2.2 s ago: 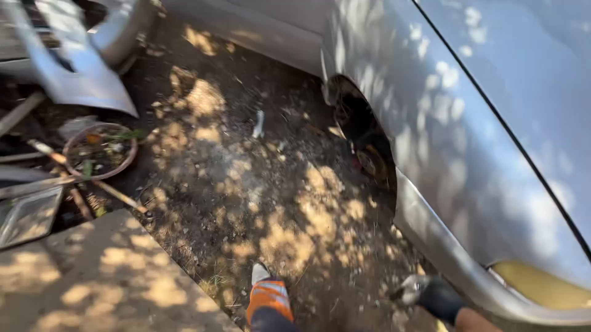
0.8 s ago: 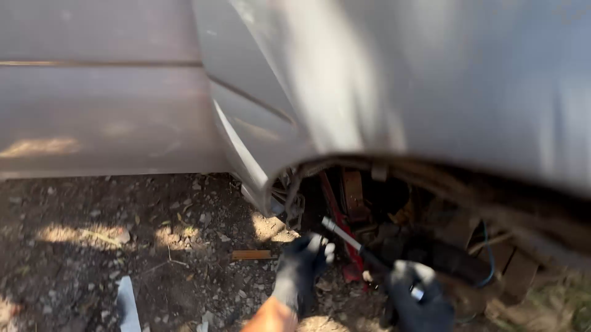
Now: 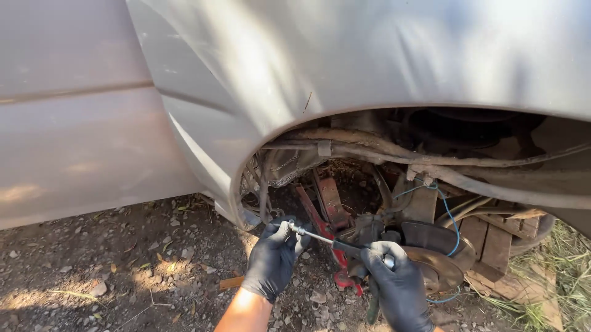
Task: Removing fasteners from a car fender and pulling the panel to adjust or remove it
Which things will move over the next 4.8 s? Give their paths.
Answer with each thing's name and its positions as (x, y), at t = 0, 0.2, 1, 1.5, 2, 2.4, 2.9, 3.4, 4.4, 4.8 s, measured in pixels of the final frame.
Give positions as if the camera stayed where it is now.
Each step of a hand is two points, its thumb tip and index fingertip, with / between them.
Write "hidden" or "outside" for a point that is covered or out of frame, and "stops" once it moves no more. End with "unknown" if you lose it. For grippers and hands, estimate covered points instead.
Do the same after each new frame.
ratchet wrench with socket extension: (351, 249) (347, 249) (341, 253) (336, 251) (334, 249) (318, 211) (305, 203) stops
left hand: (287, 224)/(287, 222) (285, 223)/(282, 225) (287, 217)/(288, 216) (281, 212)/(280, 206) (282, 213)/(281, 209) (296, 198)/(282, 179) (294, 197)/(296, 189) (292, 197)/(289, 184) (287, 187)/(276, 178) (289, 192)/(280, 179)
right hand: (367, 250)/(366, 255) (364, 247)/(362, 255) (348, 261)/(339, 272) (336, 259)/(336, 248) (335, 259)/(336, 244) (328, 222)/(322, 215) (297, 197)/(296, 196) (291, 195)/(291, 194) (289, 199)/(289, 205) (286, 198)/(284, 191)

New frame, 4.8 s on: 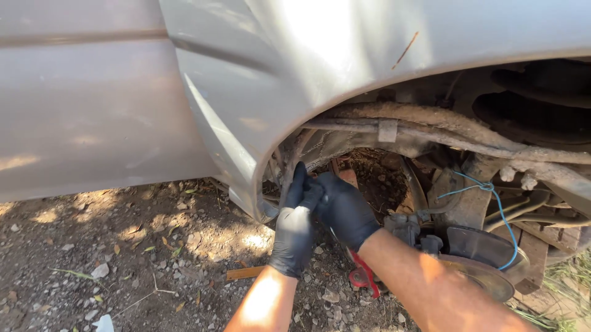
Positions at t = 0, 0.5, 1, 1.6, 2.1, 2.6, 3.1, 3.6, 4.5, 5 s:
ratchet wrench with socket extension: (326, 197) (325, 201) (323, 206) (327, 193) (330, 194) (323, 208) (325, 200) (324, 204) (326, 189) (325, 198)
left hand: (316, 184)/(304, 167) (324, 184)/(312, 161) (330, 196)/(324, 175) (310, 188)/(313, 181) (316, 174)/(324, 173) (316, 183)/(321, 181) (316, 173)/(322, 170) (318, 176)/(322, 172) (314, 180)/(314, 174) (314, 171)/(319, 166)
right hand: (311, 190)/(309, 182) (314, 180)/(307, 187) (308, 186)/(303, 191) (317, 184)/(323, 189) (327, 184)/(329, 187) (319, 184)/(320, 194) (328, 171)/(323, 182) (322, 181)/(322, 183) (316, 199)/(322, 181) (315, 195)/(321, 188)

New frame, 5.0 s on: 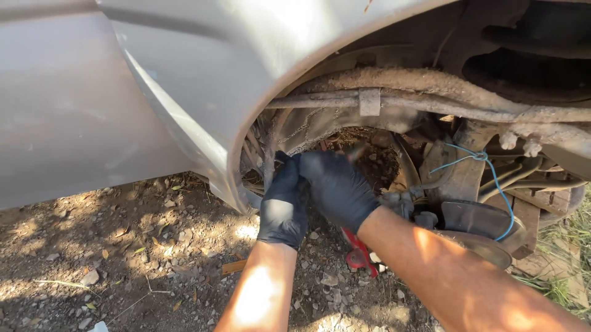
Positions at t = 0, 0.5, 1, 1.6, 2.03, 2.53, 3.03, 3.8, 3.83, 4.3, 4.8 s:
ratchet wrench with socket extension: (310, 187) (309, 197) (303, 175) (309, 194) (309, 176) (344, 149) hidden hidden hidden hidden (337, 159)
left hand: (296, 160)/(302, 153) (298, 165)/(306, 162) (297, 159)/(302, 149) (296, 165)/(302, 161) (297, 156)/(302, 152) (293, 147)/(291, 147) (294, 164)/(296, 154) (287, 165)/(300, 174) (288, 161)/(301, 167) (297, 163)/(306, 157) (290, 161)/(301, 151)
right hand: (301, 185)/(306, 176) (298, 179)/(300, 168) (302, 181)/(300, 168) (298, 178)/(295, 173) (293, 179)/(288, 166) (300, 180)/(286, 159) (297, 182)/(283, 153) (295, 191)/(288, 164) (292, 195)/(289, 164) (300, 180)/(291, 159) (307, 170)/(298, 169)

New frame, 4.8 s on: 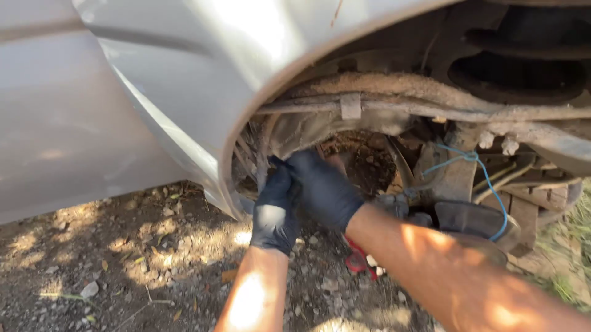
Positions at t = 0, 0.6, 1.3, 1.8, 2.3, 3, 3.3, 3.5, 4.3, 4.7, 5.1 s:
ratchet wrench with socket extension: (332, 161) (296, 178) (306, 185) (306, 183) (305, 190) (300, 191) (300, 191) (299, 192) (303, 203) (307, 200) (340, 154)
left hand: (287, 164)/(297, 155) (276, 155)/(280, 155) (276, 164)/(290, 159) (275, 167)/(282, 157) (279, 172)/(284, 162) (278, 173)/(283, 164) (275, 174)/(281, 163) (276, 173)/(281, 162) (280, 168)/(293, 160) (287, 165)/(300, 160) (276, 167)/(290, 162)
right hand: (303, 174)/(295, 173) (288, 179)/(284, 165) (289, 192)/(305, 194) (306, 182)/(321, 183) (293, 203)/(296, 197) (292, 204)/(296, 200) (304, 203)/(300, 197) (308, 202)/(304, 206) (288, 185)/(285, 192) (290, 167)/(301, 181) (279, 183)/(288, 179)

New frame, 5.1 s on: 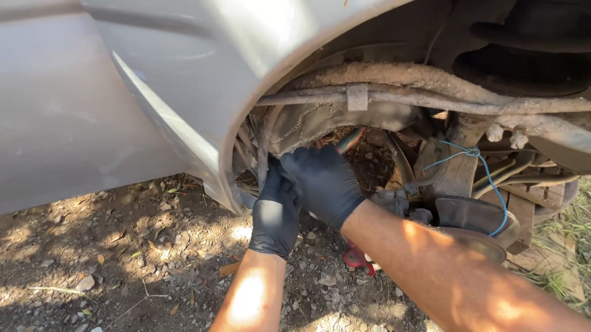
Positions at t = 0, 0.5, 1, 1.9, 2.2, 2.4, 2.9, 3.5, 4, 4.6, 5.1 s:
ratchet wrench with socket extension: (342, 147) (321, 171) (302, 194) (327, 265) (315, 269) (311, 265) (307, 238) (318, 226) (330, 219) (333, 216) (324, 208)
left hand: (277, 159)/(290, 155) (281, 169)/(286, 161) (293, 180)/(302, 177) (339, 283)/(349, 279) (321, 286)/(331, 283) (324, 267)/(325, 259) (308, 213)/(314, 219) (278, 219)/(286, 225) (247, 226)/(252, 221) (207, 214)/(211, 214) (202, 196)/(202, 198)
right hand: (280, 176)/(289, 172) (288, 177)/(286, 174) (273, 144)/(271, 147) (328, 202)/(321, 192) (333, 203)/(327, 196) (333, 201)/(329, 191) (318, 207)/(315, 221) (332, 221)/(325, 227) (341, 203)/(329, 209) (345, 202)/(333, 208) (333, 192)/(322, 207)

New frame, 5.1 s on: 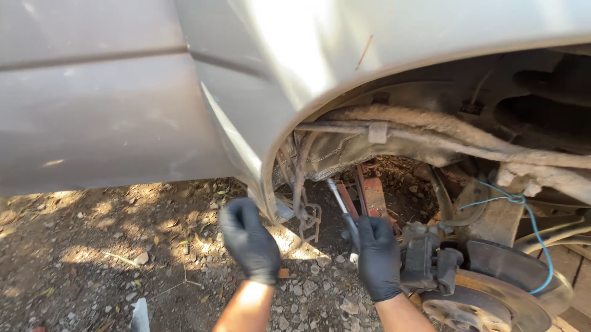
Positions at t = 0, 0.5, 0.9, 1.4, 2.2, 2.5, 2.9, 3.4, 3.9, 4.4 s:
ratchet wrench with socket extension: (353, 229) (357, 226) (354, 225) (349, 189) (317, 287) (363, 210) (381, 205) (365, 216) (352, 244) (336, 253)
dirty metal pipe bundle with brackets: (378, 128) (378, 128) (378, 128) (378, 128) (378, 128) (380, 128) (405, 127) (408, 158) (402, 220) (396, 212)
left hand: (246, 197)/(246, 200) (226, 194)/(238, 177) (242, 185)/(247, 170) (278, 189)/(254, 172) (281, 196)/(253, 168) (280, 200)/(253, 170) (278, 201)/(253, 169) (278, 203)/(256, 171) (271, 201)/(254, 170) (267, 201)/(254, 172)
right hand: (363, 215)/(351, 227) (368, 213)/(359, 222) (364, 215)/(360, 225) (352, 170)/(358, 176) (322, 258)/(309, 237) (311, 229)/(300, 203) (332, 207)/(316, 172) (316, 217)/(307, 206) (292, 212)/(288, 227) (277, 239)/(277, 231)

